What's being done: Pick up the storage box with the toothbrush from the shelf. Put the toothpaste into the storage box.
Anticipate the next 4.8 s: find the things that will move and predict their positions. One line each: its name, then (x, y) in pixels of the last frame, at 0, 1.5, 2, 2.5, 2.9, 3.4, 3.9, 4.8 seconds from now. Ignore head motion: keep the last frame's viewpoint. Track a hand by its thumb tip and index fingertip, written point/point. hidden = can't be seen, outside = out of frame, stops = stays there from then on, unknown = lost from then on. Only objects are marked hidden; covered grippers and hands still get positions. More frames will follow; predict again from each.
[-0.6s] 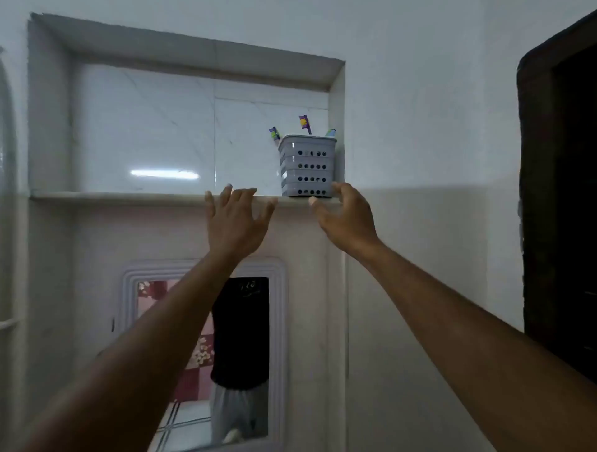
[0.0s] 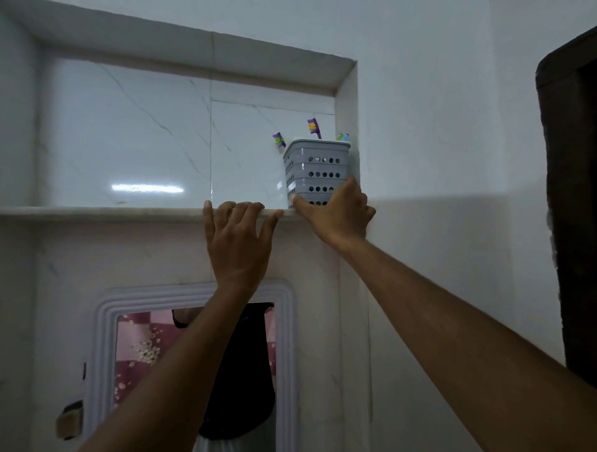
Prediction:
gray perforated toothbrush storage box: (317, 173) outside outside outside outside outside outside outside
left hand: (275, 213)/(258, 212) outside outside outside outside outside outside outside
right hand: (293, 195)/(343, 179) outside outside outside outside outside outside outside

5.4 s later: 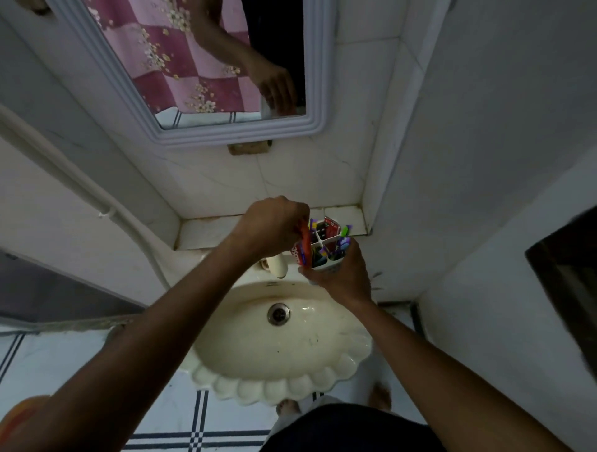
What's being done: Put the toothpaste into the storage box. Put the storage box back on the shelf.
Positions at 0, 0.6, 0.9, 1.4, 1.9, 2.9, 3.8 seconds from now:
gray perforated toothbrush storage box: (323, 248) (326, 249) (323, 252) (338, 238) (368, 17) hidden hidden
red and purple toothpaste tube with white cap: (330, 228) (333, 230) (333, 232) (346, 201) outside hidden hidden
orange-red toothpaste tube with red cap: (304, 242) (314, 254) (311, 254) (327, 217) outside hidden hidden
left hand: (301, 229)/(301, 219) (307, 241)/(310, 233) (304, 239)/(307, 235) (277, 202)/(270, 186) outside unknown
right hand: (297, 268)/(340, 237) (298, 270)/(340, 238) (295, 273)/(347, 238) (308, 241)/(361, 215) outside unknown

